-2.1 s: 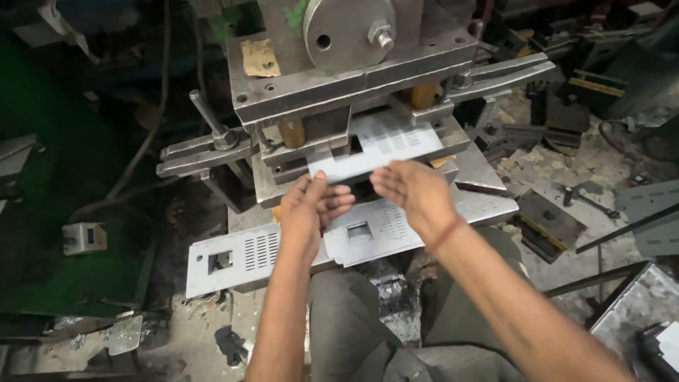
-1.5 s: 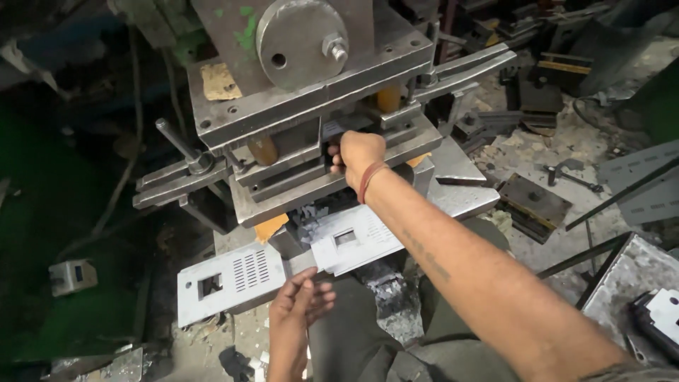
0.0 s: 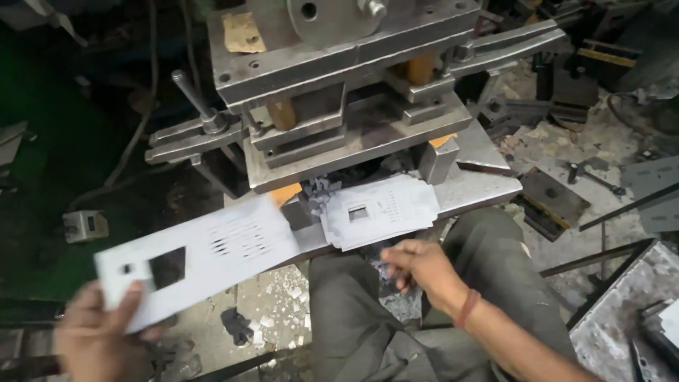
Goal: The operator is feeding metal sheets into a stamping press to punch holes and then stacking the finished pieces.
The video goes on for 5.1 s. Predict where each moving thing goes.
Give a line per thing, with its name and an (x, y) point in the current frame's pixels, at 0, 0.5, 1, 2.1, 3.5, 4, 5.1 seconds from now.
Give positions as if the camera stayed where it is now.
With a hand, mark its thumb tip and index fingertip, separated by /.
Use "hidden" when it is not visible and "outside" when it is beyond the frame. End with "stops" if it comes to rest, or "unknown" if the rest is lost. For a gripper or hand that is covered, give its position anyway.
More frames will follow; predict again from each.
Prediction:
slotted metal sheet: (196, 260) (368, 140) (368, 102) (361, 99) (383, 208) (363, 224) (363, 224)
slotted metal sheet: hidden (234, 248) (234, 248) (234, 248) (182, 263) (373, 171) (359, 99)
left hand: (144, 281)/(130, 276) (320, 155)/(320, 159) (320, 215)/(329, 204) (310, 276)/(315, 260) (123, 279)/(116, 277) (322, 194)/(318, 195) (330, 250)/(332, 231)
right hand: (383, 255)/(384, 261) (398, 151)/(392, 157) (375, 121)/(367, 122) (369, 117)/(355, 115) (409, 229)/(399, 237) (401, 198)/(391, 200) (371, 110)/(358, 109)

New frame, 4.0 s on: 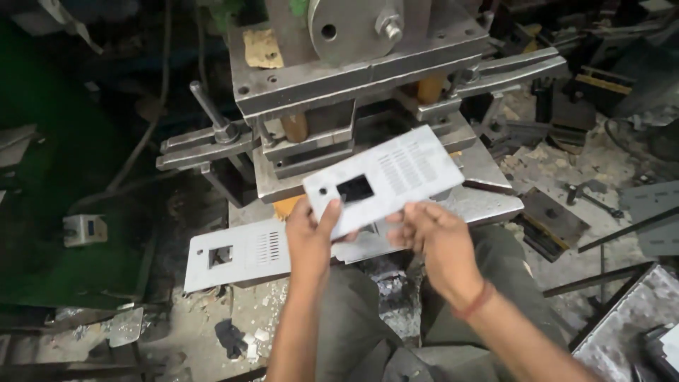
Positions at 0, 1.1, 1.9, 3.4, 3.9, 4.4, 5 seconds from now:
slotted metal sheet: (382, 181) (370, 112) (365, 116) (379, 225) (379, 225) (379, 225) hidden
slotted metal sheet: (240, 254) (240, 254) (242, 250) (383, 121) (365, 113) (374, 113) (383, 204)
slotted metal sheet: hidden hidden hidden (241, 253) (241, 253) (246, 246) (192, 273)
left hand: (332, 202)/(327, 202) (336, 257)/(339, 240) (207, 261)/(185, 264) (320, 185)/(325, 177) (315, 264)/(320, 250) (215, 257)/(191, 262) (135, 301)/(139, 298)
right hand: (409, 209)/(398, 210) (381, 123)/(368, 122) (380, 129)/(364, 130) (389, 136)/(380, 140) (375, 128)/(361, 128) (386, 124)/(374, 128) (414, 225)/(407, 227)

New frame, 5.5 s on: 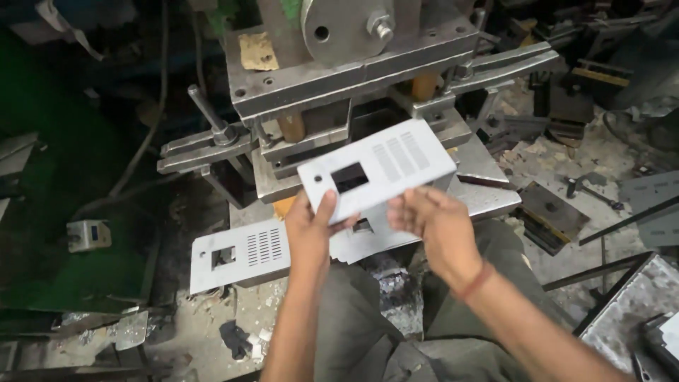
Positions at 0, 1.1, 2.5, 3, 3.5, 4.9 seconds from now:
slotted metal sheet: (377, 170) (367, 113) (377, 222) (377, 222) (377, 222) hidden
slotted metal sheet: (243, 254) (243, 254) (366, 153) (369, 111) (371, 109) (377, 221)
slotted metal sheet: hidden hidden (246, 251) (246, 251) (244, 245) (374, 113)
left hand: (327, 195)/(330, 188) (208, 261)/(169, 257) (306, 166)/(320, 169) (317, 251)/(325, 239) (214, 255)/(191, 257) (328, 191)/(332, 184)
right hand: (409, 196)/(398, 194) (379, 129)/(366, 128) (400, 159)/(392, 160) (387, 121)/(376, 124) (386, 121)/(377, 122) (386, 132)/(377, 126)

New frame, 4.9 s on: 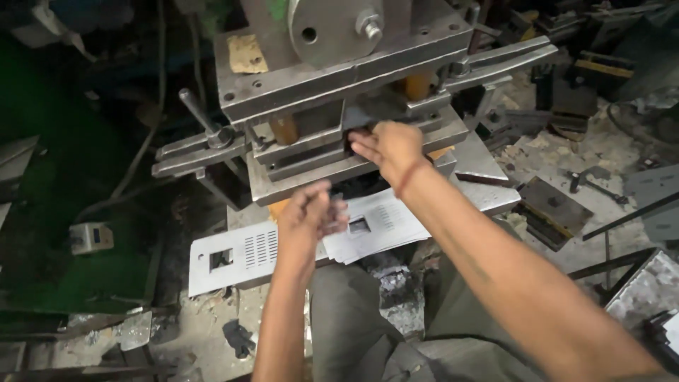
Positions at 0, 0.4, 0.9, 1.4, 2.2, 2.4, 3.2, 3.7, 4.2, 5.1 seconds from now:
slotted metal sheet: (366, 112) (359, 111) (362, 109) (355, 137) (374, 222) (374, 222) (374, 222) (374, 222) hidden hidden
slotted metal sheet: (241, 256) (241, 256) (243, 249) (179, 274) (365, 146) (362, 109) (353, 112) (370, 112) (374, 220) (374, 220)
slotted metal sheet: hidden hidden hidden (237, 253) (237, 253) (237, 253) (237, 253) (214, 253) (301, 230) (367, 108)
left hand: (321, 193)/(325, 186) (317, 252)/(320, 241) (211, 265)/(194, 266) (118, 294)/(113, 292) (309, 171)/(316, 174) (311, 199)/(317, 191) (206, 267)/(184, 273) (157, 272)/(147, 274) (259, 263)/(256, 253) (303, 246)/(311, 236)
right hand: (379, 131)/(370, 125) (372, 125)/(358, 128) (375, 124)/(360, 125) (380, 141)/(370, 141) (393, 154)/(388, 159) (378, 124)/(366, 126) (370, 125)/(355, 123) (380, 126)/(367, 125) (394, 251)/(389, 258) (378, 119)/(362, 127)

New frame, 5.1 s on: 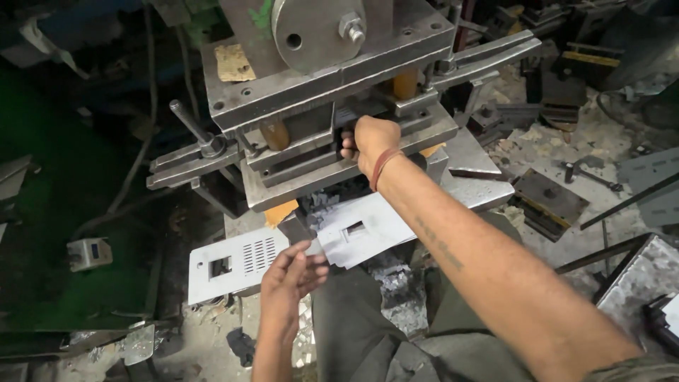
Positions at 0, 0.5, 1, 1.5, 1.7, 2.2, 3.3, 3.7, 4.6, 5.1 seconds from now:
slotted metal sheet: (351, 112) (343, 115) (352, 125) (363, 229) (363, 229) (363, 229) (363, 229) hidden hidden hidden
slotted metal sheet: (240, 262) (238, 259) (220, 268) (190, 294) (282, 249) (350, 131) (350, 108) (376, 212) (367, 228) (367, 228)
slotted metal sheet: hidden hidden hidden (209, 273) (209, 273) (209, 273) (237, 263) (181, 290) (354, 112) (344, 114)
left hand: (297, 254)/(304, 243) (212, 272)/(189, 273) (183, 282)/(162, 295) (131, 314)/(125, 312) (227, 293)/(212, 279) (305, 193)/(310, 189) (190, 277)/(183, 287) (114, 324)/(122, 328) (304, 224)/(310, 214) (223, 267)/(223, 260)
right hand: (365, 122)/(350, 130) (365, 124)/(351, 126) (366, 132)/(354, 134) (398, 262)/(391, 264) (359, 284)/(349, 271) (368, 141)/(357, 139) (362, 122)/(349, 120) (404, 229)/(399, 239) (367, 128)/(356, 127) (361, 128)/(344, 131)

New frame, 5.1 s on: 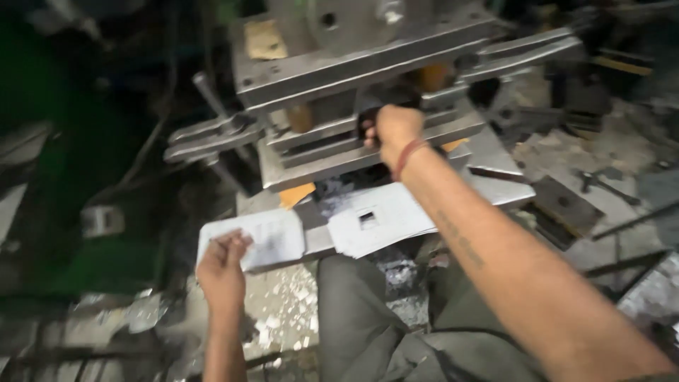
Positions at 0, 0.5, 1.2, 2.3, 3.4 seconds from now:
slotted metal sheet: (376, 100) (380, 98) hidden (386, 217) (386, 217)
slotted metal sheet: (255, 240) (239, 239) (374, 198) (389, 101) (383, 96)
left hand: (240, 241)/(241, 235) (204, 244)/(180, 246) (316, 212)/(316, 207) (301, 261)/(313, 249) (223, 244)/(200, 246)
right hand: (390, 117)/(372, 118) (394, 110)/(380, 111) (409, 222)/(403, 223) (398, 120)/(389, 115) (396, 114)/(383, 110)

